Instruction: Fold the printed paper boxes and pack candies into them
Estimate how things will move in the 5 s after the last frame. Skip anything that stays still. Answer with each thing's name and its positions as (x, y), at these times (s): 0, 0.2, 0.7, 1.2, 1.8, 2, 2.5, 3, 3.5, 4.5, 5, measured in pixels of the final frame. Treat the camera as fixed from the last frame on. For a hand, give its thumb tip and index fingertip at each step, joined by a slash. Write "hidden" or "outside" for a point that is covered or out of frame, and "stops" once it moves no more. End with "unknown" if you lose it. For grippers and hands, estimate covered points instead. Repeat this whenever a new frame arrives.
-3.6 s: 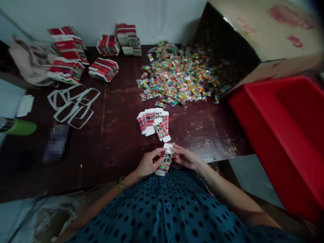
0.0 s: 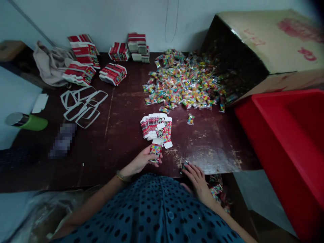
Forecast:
colorful printed paper candy box: (155, 151) (164, 153) (162, 155) (166, 151) (162, 160) (167, 156) (190, 171) (194, 180) hidden hidden hidden
colorful printed paper candy box: (164, 134) (164, 134) (164, 134) (164, 134) (164, 134) (164, 134) (164, 134) (164, 134) (164, 134) (154, 163) (157, 158)
left hand: (159, 156)/(160, 148) (168, 159)/(170, 151) (163, 149)/(168, 153) (165, 152)/(169, 149) (167, 154)/(171, 151) (172, 157)/(175, 153) (176, 160)/(181, 155) (174, 166)/(179, 165) (156, 145)/(161, 142) (161, 163)/(161, 165) (167, 163)/(164, 160)
right hand: (185, 179)/(183, 169) (190, 172)/(186, 168) (172, 149)/(170, 148) (166, 152)/(163, 149) (169, 151)/(164, 146) (173, 152)/(171, 149) (189, 161)/(184, 158) (182, 168)/(179, 169) (162, 151)/(158, 149) (158, 153)/(158, 152) (165, 157)/(164, 160)

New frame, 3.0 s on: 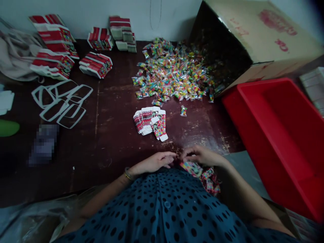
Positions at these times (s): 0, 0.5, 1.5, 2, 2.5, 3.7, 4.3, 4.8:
colorful printed paper candy box: (159, 129) (159, 129) (152, 157) (155, 152) (161, 152) (154, 161) (155, 161) (148, 162)
left hand: (172, 158)/(176, 157) (153, 140)/(157, 136) (158, 157)/(159, 158) (166, 155)/(162, 153) (160, 148)/(156, 138) (154, 161)/(155, 142) (155, 159)/(156, 142) (148, 164)/(152, 155)
right hand: (180, 159)/(177, 160) (159, 145)/(154, 143) (155, 148)/(155, 146) (163, 150)/(162, 153) (167, 145)/(168, 141) (151, 153)/(150, 154) (155, 151)/(153, 153) (175, 123)/(173, 117)

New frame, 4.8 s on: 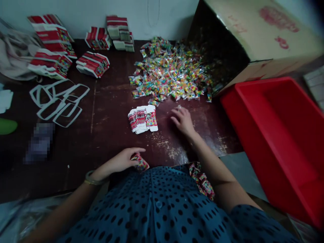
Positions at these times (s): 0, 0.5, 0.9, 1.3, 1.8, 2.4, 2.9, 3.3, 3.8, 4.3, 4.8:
colorful printed paper candy box: (141, 162) (143, 146) (153, 149) (152, 151) (151, 152) (166, 154) hidden hidden hidden hidden hidden
colorful printed paper candy box: (151, 119) (151, 119) (151, 119) (151, 119) (151, 119) (151, 119) (149, 118) (151, 146) (153, 155) (156, 153) (156, 160)
small clear candy packet: (179, 108) (168, 160) hidden hidden hidden hidden hidden hidden hidden hidden hidden
left hand: (141, 165)/(146, 155) (146, 148)/(148, 141) (157, 152)/(159, 145) (156, 151)/(157, 149) (153, 146)/(158, 145) (160, 149)/(164, 144) (144, 140)/(149, 139) (155, 147)/(156, 145) (161, 158)/(163, 148) (158, 150)/(154, 145) (155, 156)/(155, 155)
right hand: (170, 123)/(168, 117) (173, 167)/(167, 160) (160, 142)/(159, 141) (157, 147)/(154, 147) (155, 149)/(150, 145) (170, 148)/(164, 147) (153, 131)/(150, 129) (152, 144)/(150, 137) (154, 154)/(153, 156) (158, 148)/(156, 144) (157, 157)/(155, 155)

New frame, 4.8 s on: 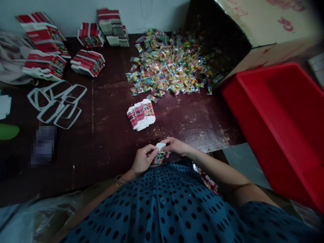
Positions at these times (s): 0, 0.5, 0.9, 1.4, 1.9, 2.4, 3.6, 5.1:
colorful printed paper candy box: (159, 155) (155, 159) (147, 157) (147, 143) (145, 129) (158, 136) (162, 146) hidden
small clear candy packet: hidden hidden hidden (210, 89) (192, 113) (177, 155) hidden hidden
left hand: (157, 151)/(158, 150) (155, 158)/(154, 141) (147, 161)/(154, 148) (148, 150)/(147, 146) (151, 135)/(148, 128) (161, 140)/(161, 135) (160, 145)/(163, 142) (146, 139)/(150, 138)
right hand: (160, 152)/(158, 150) (155, 155)/(149, 153) (176, 109)/(175, 104) (198, 99)/(203, 90) (187, 119)/(188, 111) (177, 156)/(173, 152) (160, 145)/(156, 141) (149, 115)/(145, 108)

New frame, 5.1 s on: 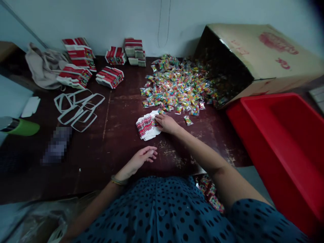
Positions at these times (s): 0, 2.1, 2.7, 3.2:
colorful printed paper candy box: (156, 122) (166, 167) (163, 171) (149, 154)
small clear candy packet: (188, 121) (188, 121) (188, 121) (181, 138)
left hand: (155, 150)/(157, 149) (167, 168)/(166, 152) (163, 167)/(163, 153) (151, 158)/(149, 155)
right hand: (158, 126)/(155, 119) (163, 169)/(160, 168) (164, 170)/(157, 164) (181, 140)/(179, 137)

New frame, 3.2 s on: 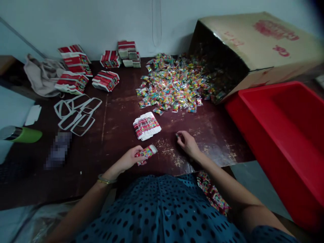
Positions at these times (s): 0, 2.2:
colorful printed paper candy box: (146, 154) (184, 174)
left hand: (148, 157)/(146, 155) (184, 181)/(179, 173)
right hand: (178, 138)/(176, 135) (187, 178)/(181, 167)

